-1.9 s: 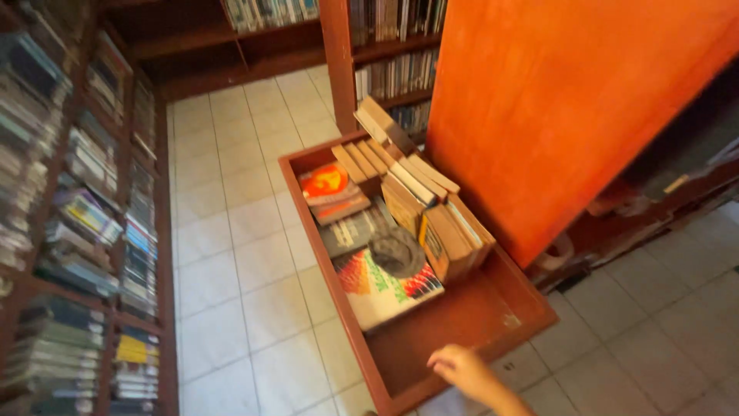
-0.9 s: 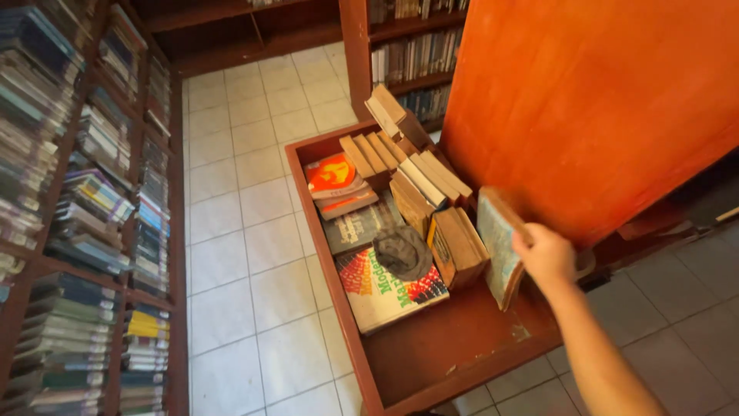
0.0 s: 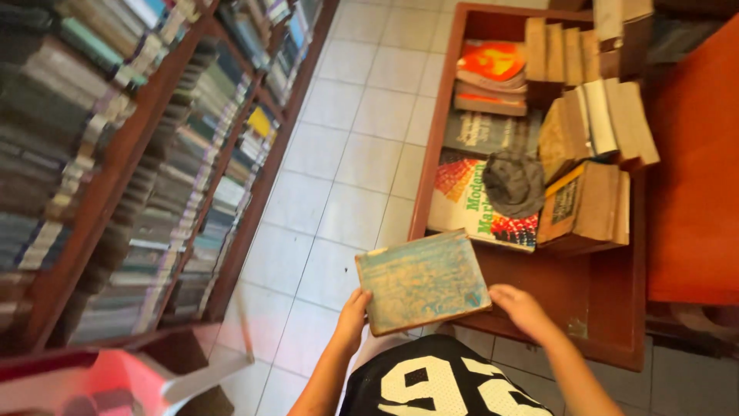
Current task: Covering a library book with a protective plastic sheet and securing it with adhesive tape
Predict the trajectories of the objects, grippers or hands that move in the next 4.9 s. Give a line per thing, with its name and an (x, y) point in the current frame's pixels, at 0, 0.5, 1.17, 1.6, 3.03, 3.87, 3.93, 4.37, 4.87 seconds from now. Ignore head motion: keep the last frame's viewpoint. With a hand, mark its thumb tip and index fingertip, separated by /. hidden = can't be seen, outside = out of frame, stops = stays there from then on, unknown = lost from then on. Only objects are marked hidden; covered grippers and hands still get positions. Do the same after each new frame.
piece of clear tape: hidden hidden hidden hidden outside outside outside outside (611, 335)
left hand: (369, 294)/(376, 288) (374, 307)/(355, 287) (486, 318)/(478, 316) outside/(735, 375) outside outside outside outside (605, 376)/(609, 349)
right hand: (491, 293)/(486, 291) (487, 302)/(484, 278) (677, 360)/(661, 335) outside outside outside outside unknown

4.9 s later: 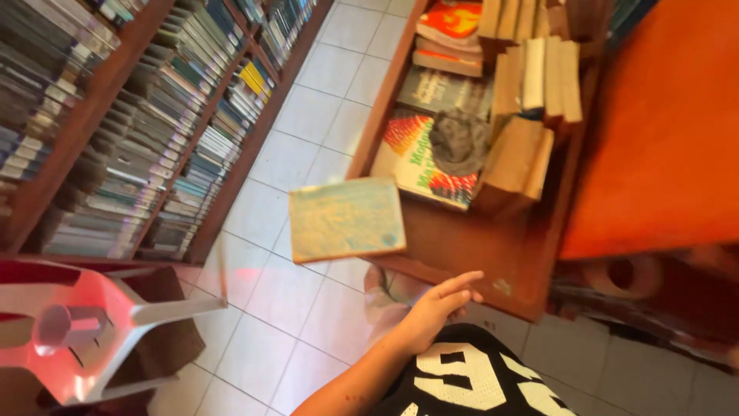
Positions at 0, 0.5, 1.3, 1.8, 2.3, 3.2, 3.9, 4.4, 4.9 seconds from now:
piece of clear tape: (491, 268) (398, 238) (397, 177) stops
left hand: (468, 298)/(482, 277) (386, 238)/(400, 226) (393, 167)/(393, 163) (393, 173)/(396, 172) (394, 176)/(396, 173) (393, 175)/(395, 172) (393, 177)/(391, 154) (393, 177)/(387, 170) (394, 179)/(392, 177)
right hand: (683, 343)/(666, 338) (407, 236)/(410, 231) (406, 187)/(411, 185) (403, 191)/(407, 186) (395, 188)/(401, 181) (394, 190)/(401, 184) (395, 191)/(403, 184) (393, 192)/(402, 185) (401, 190)/(406, 183)

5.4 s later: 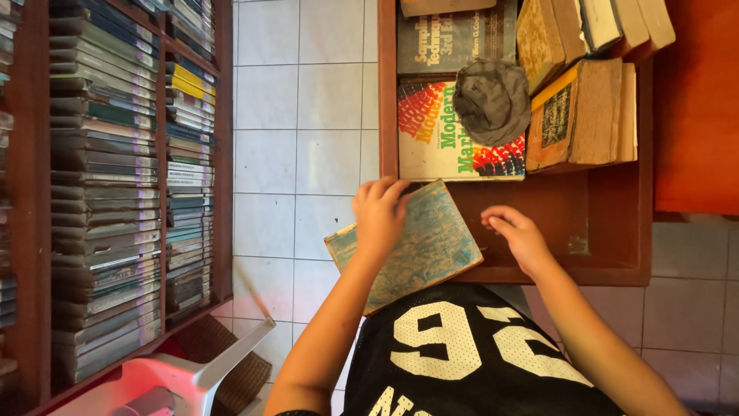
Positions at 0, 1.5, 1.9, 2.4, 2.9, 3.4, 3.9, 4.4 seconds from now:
worn blue book in plastic cover: (406, 245) (427, 262) stops
left hand: (408, 199)/(408, 186) outside outside outside outside outside outside (648, 310)/(652, 297)
right hand: (489, 219)/(482, 212) outside outside outside outside outside unknown

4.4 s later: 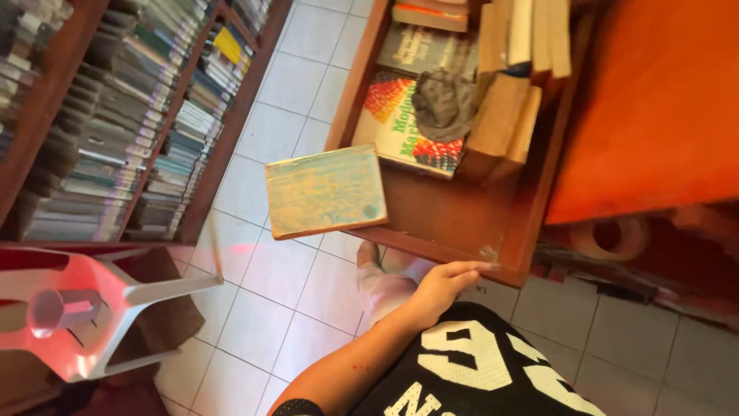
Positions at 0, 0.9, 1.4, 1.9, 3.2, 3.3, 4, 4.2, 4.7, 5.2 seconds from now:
worn blue book in plastic cover: (326, 192) (316, 183) (321, 188) (318, 185) (318, 185) (318, 185) (316, 181) (314, 179) (308, 172) (318, 184)
piece of clear tape: hidden (384, 193) (387, 172) (393, 165) (382, 162) (381, 163) (384, 159) (383, 158) (382, 157) (384, 163)
left hand: (481, 274)/(489, 266) (347, 198)/(352, 185) (346, 198)/(352, 176) (352, 191)/(357, 169) (351, 191)/(361, 170) (351, 192)/(361, 170) (358, 218)/(366, 196) (355, 222)/(365, 191) (346, 190)/(356, 180) (342, 182)/(351, 169)
right hand: (666, 271)/(656, 242) (391, 184)/(393, 180) (394, 165)/(395, 160) (398, 165)/(401, 163) (382, 169)/(387, 164) (382, 170)/(386, 164) (389, 171)/(390, 162) (388, 168)/(390, 159) (392, 163)/(389, 158) (387, 172)/(386, 168)

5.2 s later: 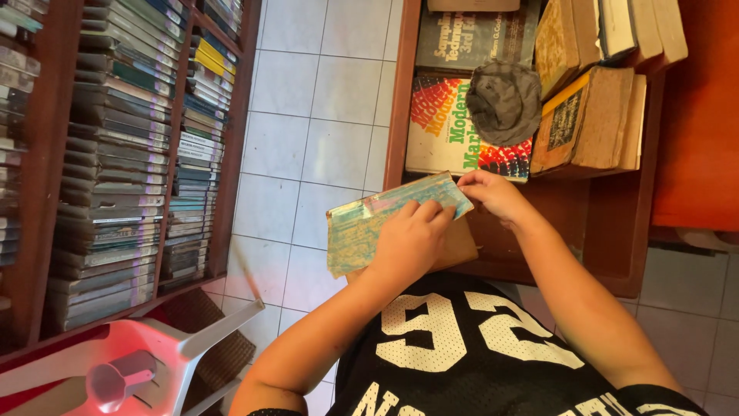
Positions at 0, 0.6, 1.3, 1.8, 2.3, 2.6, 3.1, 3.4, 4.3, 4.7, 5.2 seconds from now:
left hand: (442, 229)/(450, 213) (445, 231)/(453, 217) (439, 259)/(450, 241) (381, 275)/(380, 257) (349, 281)/(342, 264) (347, 281)/(342, 264) (354, 283)/(347, 272) (353, 284)/(347, 273) (353, 284)/(341, 257) (348, 280)/(341, 258) (341, 277)/(340, 257)
right hand: (461, 189)/(458, 184) (457, 188)/(456, 185) (454, 202)/(472, 215) (470, 239)/(475, 218) (479, 245)/(478, 219) (483, 242)/(484, 227) (476, 249)/(483, 240) (479, 246)/(481, 223) (454, 247)/(458, 214) (464, 234)/(455, 215) (463, 231)/(464, 207)

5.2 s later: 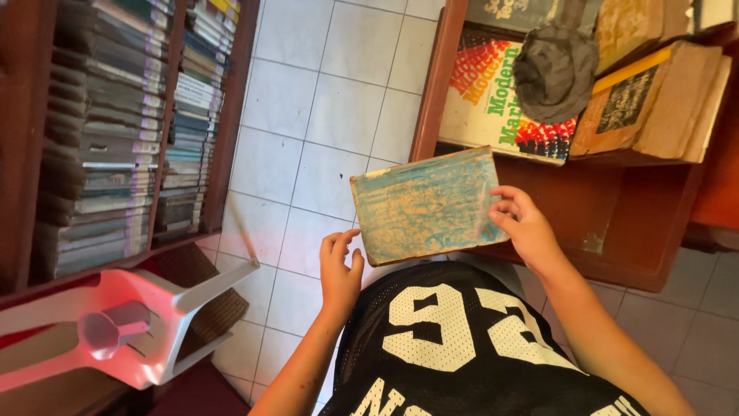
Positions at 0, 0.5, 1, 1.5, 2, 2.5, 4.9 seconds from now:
worn blue book in plastic cover: (428, 206) (434, 205) (445, 212) (459, 227) stops
left hand: (357, 252)/(358, 231) (459, 226)/(471, 208) (482, 218)/(489, 203) (562, 255)/(569, 247) outside outside (653, 310)/(664, 302)
right hand: (491, 214)/(493, 189) (484, 255)/(473, 245) (712, 292)/(708, 279) outside outside outside unknown

